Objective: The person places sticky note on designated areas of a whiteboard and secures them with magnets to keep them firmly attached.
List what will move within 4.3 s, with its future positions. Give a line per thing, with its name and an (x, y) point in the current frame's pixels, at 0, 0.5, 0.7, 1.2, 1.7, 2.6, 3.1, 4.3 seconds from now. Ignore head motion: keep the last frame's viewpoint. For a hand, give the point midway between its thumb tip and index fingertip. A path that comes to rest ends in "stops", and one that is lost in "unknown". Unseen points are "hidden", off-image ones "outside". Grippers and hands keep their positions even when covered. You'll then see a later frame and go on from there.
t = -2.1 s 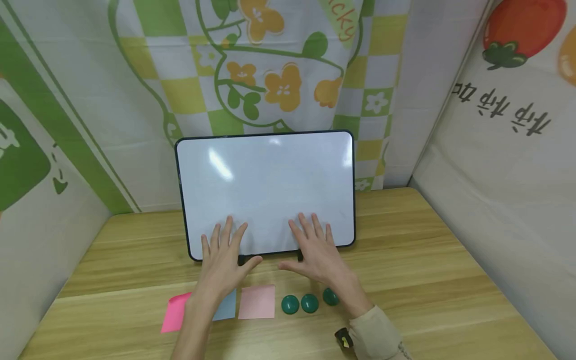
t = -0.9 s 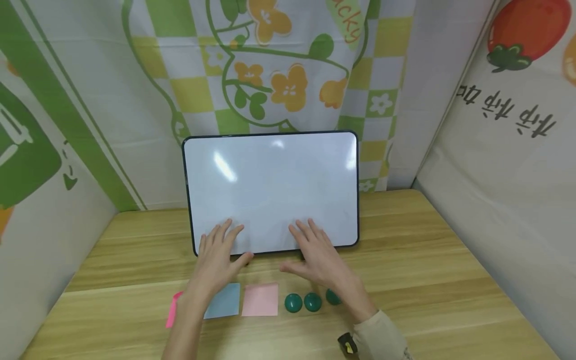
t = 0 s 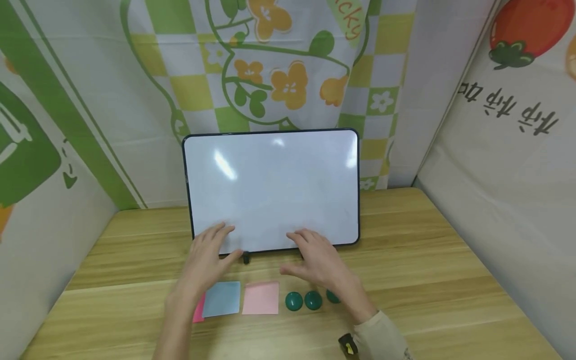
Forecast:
left hand: (231, 238) (225, 238) (224, 238) (222, 241) (214, 252) (203, 262) (192, 279) (185, 287)
right hand: (277, 250) (281, 259) (280, 262) (282, 268) (285, 274) (287, 286) (287, 292) (286, 297)

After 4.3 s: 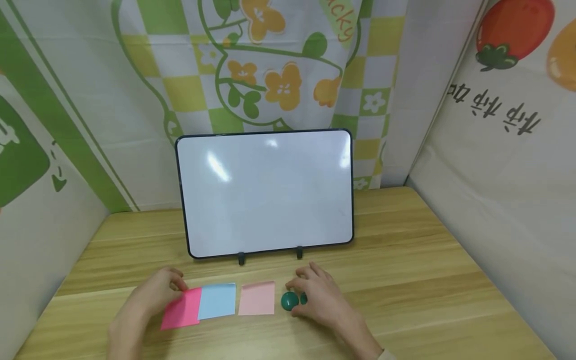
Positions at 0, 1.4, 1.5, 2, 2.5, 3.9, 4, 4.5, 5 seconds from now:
hot pink sticky note: (182, 309) (180, 307) (179, 304) (175, 301) (175, 300) (180, 281) (181, 279) (190, 272) (193, 269)
round green magnet: (289, 301) (291, 300) (291, 300) (291, 300) (292, 300) (292, 293) (291, 292) (291, 288) (289, 283)
left hand: (180, 290) (181, 285) (179, 284) (174, 281) (172, 279) (175, 262) (176, 261) (183, 255) (187, 253)
right hand: (282, 297) (283, 298) (283, 298) (282, 298) (283, 297) (284, 291) (283, 290) (283, 286) (282, 282)

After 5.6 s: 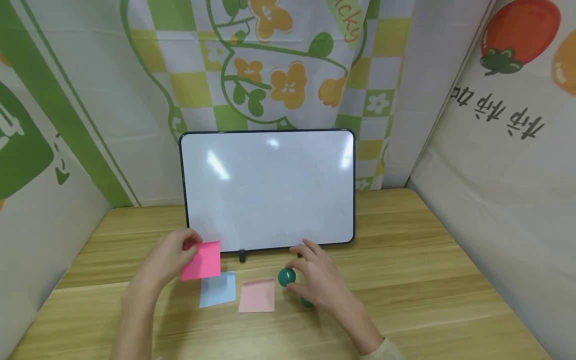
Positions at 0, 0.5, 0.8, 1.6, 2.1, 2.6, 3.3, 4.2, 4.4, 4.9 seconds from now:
hot pink sticky note: (202, 260) (207, 254) (211, 249) (213, 238) (215, 234) (217, 231) (219, 229) (220, 224) stops
round green magnet: (287, 277) (284, 273) (282, 271) (278, 266) (274, 260) (269, 257) (265, 252) (256, 246) (255, 244) (249, 240)
left hand: (194, 246) (199, 240) (201, 234) (205, 223) (205, 219) (206, 217) (208, 214) (209, 210) stops
right hand: (279, 276) (278, 272) (276, 270) (271, 266) (268, 260) (262, 257) (259, 252) (251, 245) (249, 243) (244, 240)

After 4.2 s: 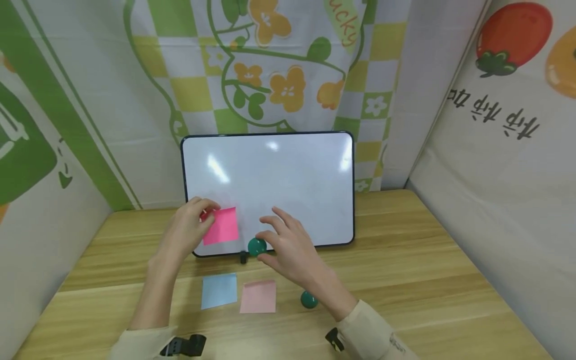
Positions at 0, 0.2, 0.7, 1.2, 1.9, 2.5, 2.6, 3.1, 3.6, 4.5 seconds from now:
hot pink sticky note: (220, 226) (221, 224) (221, 222) (223, 221) (225, 219) (225, 218) (226, 218) (227, 215) stops
round green magnet: (256, 247) (256, 245) (250, 241) (246, 235) (243, 229) (242, 223) (241, 221) (240, 217) (240, 210) (236, 209)
left hand: (210, 212) (211, 210) (212, 208) (215, 206) (216, 204) (217, 200) stops
right hand: (252, 246) (250, 244) (245, 241) (242, 234) (238, 229) unknown

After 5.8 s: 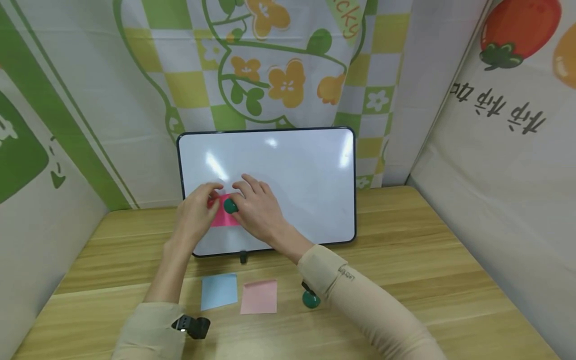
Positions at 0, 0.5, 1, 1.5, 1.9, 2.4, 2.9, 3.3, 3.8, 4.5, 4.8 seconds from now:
left hand: (215, 193) (215, 193) (214, 193) (215, 193) (215, 192) (213, 193) (213, 192) (213, 191) (211, 191) (206, 194) (202, 198)

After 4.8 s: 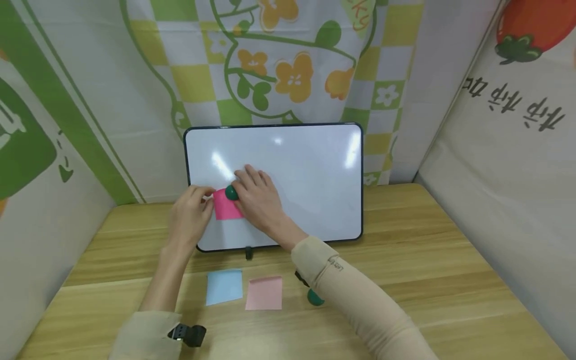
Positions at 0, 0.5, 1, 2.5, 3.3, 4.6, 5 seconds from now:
left hand: (207, 194) (210, 199) (213, 201) (223, 213) (227, 220) (230, 234) (230, 244)
right hand: (228, 191) (228, 191) (231, 191) (252, 206) (261, 211) (277, 225) (283, 232)

